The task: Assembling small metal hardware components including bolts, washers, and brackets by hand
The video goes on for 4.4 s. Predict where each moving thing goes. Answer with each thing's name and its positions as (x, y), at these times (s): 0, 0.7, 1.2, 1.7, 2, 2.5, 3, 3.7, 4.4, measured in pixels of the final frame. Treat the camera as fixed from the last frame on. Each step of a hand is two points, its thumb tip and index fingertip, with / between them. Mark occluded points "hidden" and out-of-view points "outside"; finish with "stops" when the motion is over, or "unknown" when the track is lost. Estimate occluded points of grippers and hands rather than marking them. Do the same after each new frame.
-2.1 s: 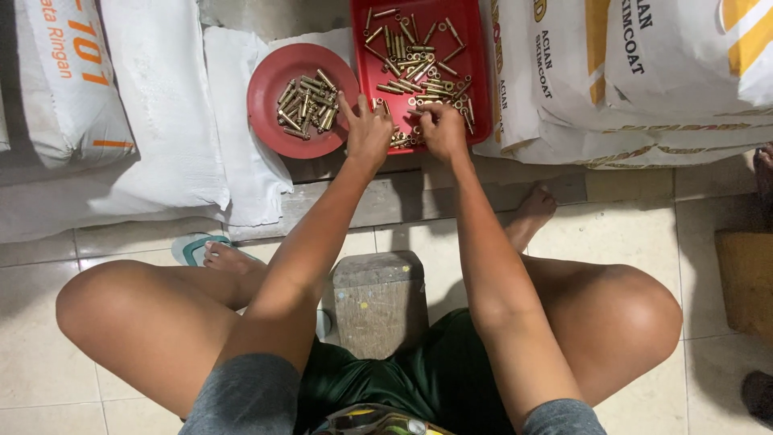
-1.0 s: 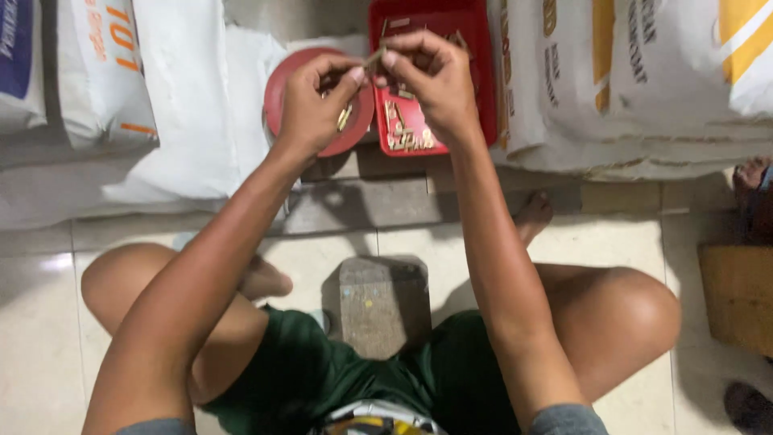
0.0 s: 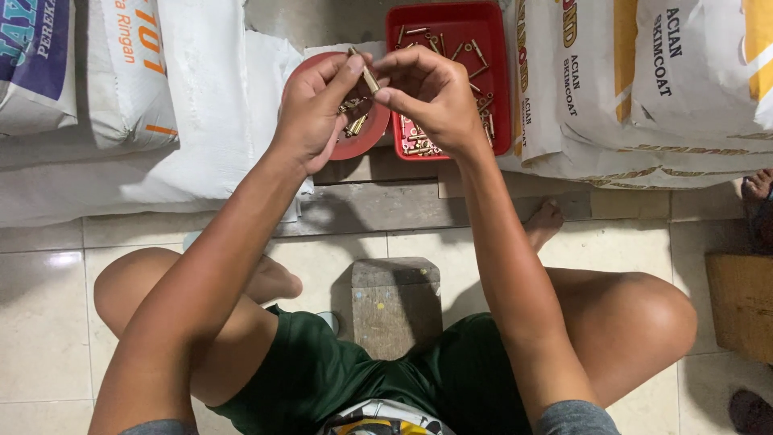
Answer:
brass threaded bolt: (359, 63) (373, 63) (373, 49) (388, 59) (409, 90) (408, 101) (398, 82) (426, 103) (422, 101)
brass anchor sleeve: (368, 79) (377, 83) (378, 75) (390, 71) (408, 96) (405, 105) (396, 88) (421, 106) (418, 104)
small brass washer: hidden hidden hidden hidden hidden (439, 132) (459, 46) (443, 93) (430, 93)
left hand: (354, 66)/(369, 64) (366, 66)/(370, 46) (368, 68)/(380, 57) (395, 83)/(403, 83) (403, 108)/(407, 95) (400, 112)/(405, 94) (397, 93)/(398, 68) (412, 118)/(424, 96) (409, 113)/(415, 92)
right hand: (380, 97)/(379, 71) (383, 113)/(378, 39) (383, 94)/(382, 47) (429, 87)/(427, 75) (442, 142)/(451, 141) (442, 130)/(445, 129) (468, 52)/(470, 37) (451, 93)/(453, 79) (465, 63)/(465, 48)

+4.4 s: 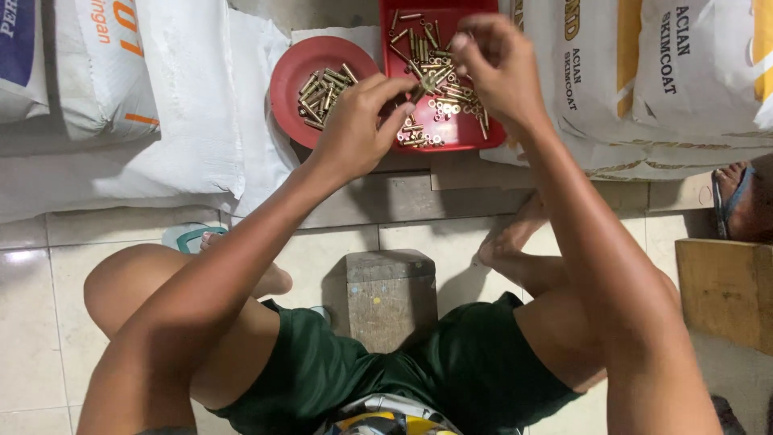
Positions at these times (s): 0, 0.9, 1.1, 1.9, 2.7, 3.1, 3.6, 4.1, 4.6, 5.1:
brass threaded bolt: (419, 92) (401, 101) (402, 101) (414, 86) (422, 93) (429, 96) (434, 97) (438, 104) stops
brass anchor sleeve: (415, 95) (398, 104) (399, 103) (409, 89) (419, 95) (424, 97) (428, 98) (434, 105) stops
small brass washer: (428, 83) (411, 94) (412, 93) (426, 80) (436, 91) (442, 94) (449, 96) (452, 104) stops
small brass hex nut: hidden hidden hidden (463, 59) (444, 88) (451, 91) (457, 94) (459, 102) stops
left hand: (406, 105)/(411, 82) (390, 116)/(400, 98) (390, 117)/(400, 100) (400, 101)/(408, 82) (404, 105)/(415, 85) (407, 106)/(419, 89) (412, 106)/(422, 92) (416, 111)/(429, 96) stops
right hand: (461, 51)/(461, 35) (449, 117)/(447, 114) (449, 122)/(446, 117) (468, 67)/(465, 45) (456, 103)/(448, 78) (459, 94)/(458, 72) (469, 95)/(462, 82) (468, 110)/(464, 93) (480, 84)/(477, 98) (468, 113)/(464, 93)

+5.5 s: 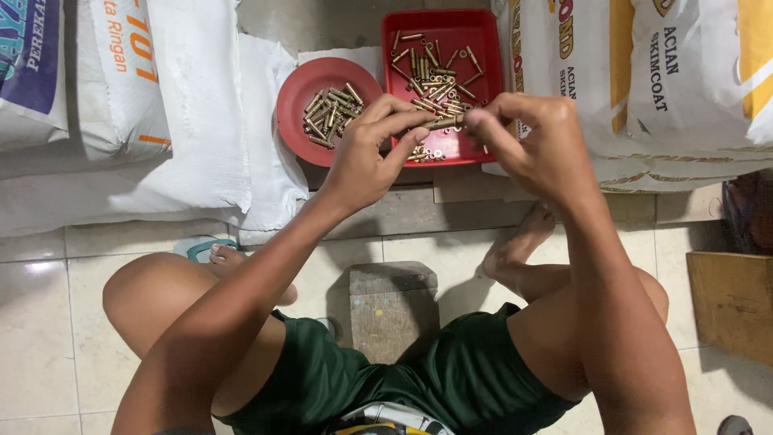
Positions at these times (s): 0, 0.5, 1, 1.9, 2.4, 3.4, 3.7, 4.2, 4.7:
brass threaded bolt: (444, 122) (445, 123) (443, 120) (434, 119) (407, 110) (341, 123) (325, 116) hidden hidden
brass anchor sleeve: (441, 123) (442, 124) (439, 121) (431, 121) (403, 112) (337, 124) (323, 119) hidden hidden
small brass washer: (458, 120) (457, 123) (457, 117) (445, 117) (418, 106) hidden hidden hidden hidden
small brass hex nut: (463, 118) (462, 123) (462, 116) (450, 116) (424, 105) hidden hidden hidden hidden
left hand: (424, 131)/(436, 116) (422, 131)/(433, 116) (424, 132)/(433, 116) (416, 131)/(424, 116) (389, 123)/(395, 112) (336, 128)/(339, 119) (333, 120)/(332, 107) (423, 140)/(428, 126) (411, 116)/(416, 107)
right hand: (475, 117)/(472, 122) (467, 133)/(466, 108) (467, 121)/(467, 121) (454, 125)/(452, 114) (427, 117)/(424, 100) (362, 119)/(361, 117) (423, 73)/(421, 61) (474, 128)/(470, 117) (446, 130)/(445, 119)

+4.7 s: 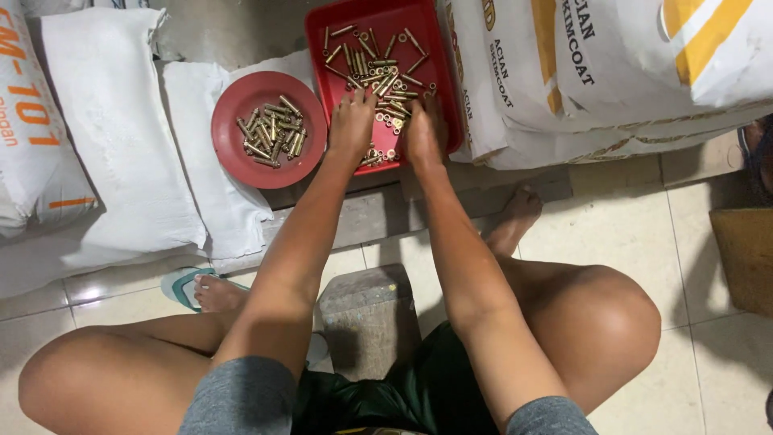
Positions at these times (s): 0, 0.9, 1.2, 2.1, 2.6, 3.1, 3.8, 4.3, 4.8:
brass threaded bolt: hidden hidden (364, 151) (304, 128) (300, 124) (311, 118) (330, 135) (317, 132) (318, 131)
brass anchor sleeve: hidden hidden hidden (322, 117) (306, 113) (310, 121) (329, 141) (319, 138) (318, 137)
small brass washer: hidden hidden hidden hidden hidden hidden hidden (410, 117) (345, 88)
left hand: (368, 111)/(372, 100) (373, 130)/(380, 115) (361, 163)/(367, 150) (307, 134)/(308, 116) (303, 132)/(307, 124) (312, 136)/(311, 124) (328, 160)/(333, 155) (319, 156)/(319, 144) (314, 151)/(319, 131)
right hand: (410, 118)/(408, 107) (399, 128)/(407, 114) (402, 129)/(408, 116) (338, 120)/(330, 113) (313, 106)/(310, 104) (315, 107)/(310, 104) (416, 139)/(418, 129) (412, 118)/(413, 113) (348, 89)/(341, 68)

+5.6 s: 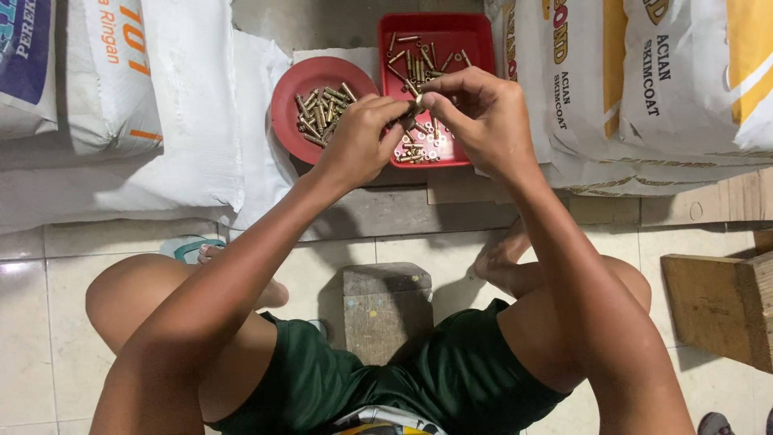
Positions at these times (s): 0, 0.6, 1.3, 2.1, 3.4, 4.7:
brass threaded bolt: (412, 111) (413, 112) (416, 118) (418, 121) (420, 116) (434, 115)
brass anchor sleeve: (408, 116) (410, 117) (412, 121) (415, 124) (417, 118) (430, 117)
small brass washer: (420, 101) (420, 105) (426, 111) (428, 114) (430, 110) (440, 110)
left hand: (398, 126)/(411, 112) (402, 128)/(410, 121) (401, 137)/(413, 123) (404, 139)/(415, 126) (404, 133)/(415, 122) (415, 132)/(430, 113)
right hand: (428, 101)/(426, 92) (468, 121)/(470, 117) (452, 142)/(454, 133) (451, 136)/(454, 132) (440, 130)/(442, 127) (453, 112)/(455, 97)

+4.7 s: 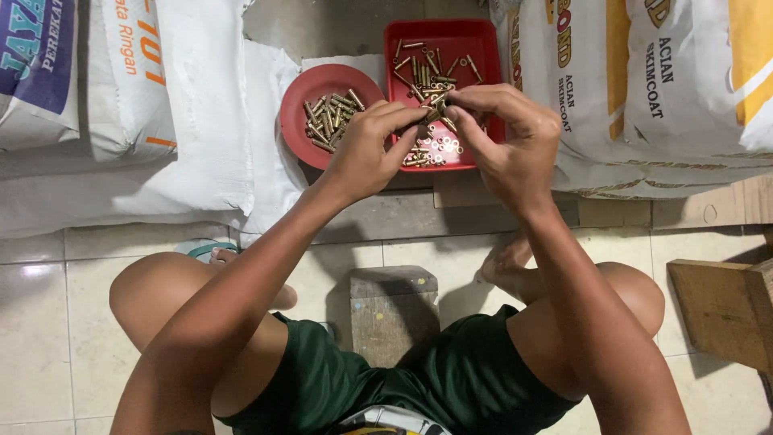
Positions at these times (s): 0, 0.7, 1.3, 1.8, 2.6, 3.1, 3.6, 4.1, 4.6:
brass threaded bolt: (432, 114) (439, 113) (447, 124) (447, 122) (450, 123) (450, 120) (448, 121) (446, 122) (442, 124)
brass anchor sleeve: (429, 116) (436, 115) (443, 126) (442, 124) (446, 125) (446, 122) (444, 124) stops
small brass washer: (438, 109) (448, 109) (457, 121) (455, 119) (459, 120) (459, 118) (457, 117) (455, 118) (450, 121)
small brass hex nut: (444, 105) (455, 106) (463, 118) (462, 117) (466, 117) (467, 114) (464, 114) (462, 115) hidden
left hand: (413, 130)/(428, 111) (419, 132)/(437, 112) (426, 138)/(438, 123) (424, 136)/(437, 119) (429, 140)/(443, 122) (431, 137)/(443, 118) (427, 140)/(437, 122) stops
right hand: (450, 111)/(452, 96) (462, 121)/(457, 102) (468, 130)/(474, 110) (470, 132)/(466, 106) (470, 128)/(477, 111) (479, 124)/(474, 102) (472, 128)/(473, 107) (464, 124)/(478, 112) (462, 118)/(472, 115)

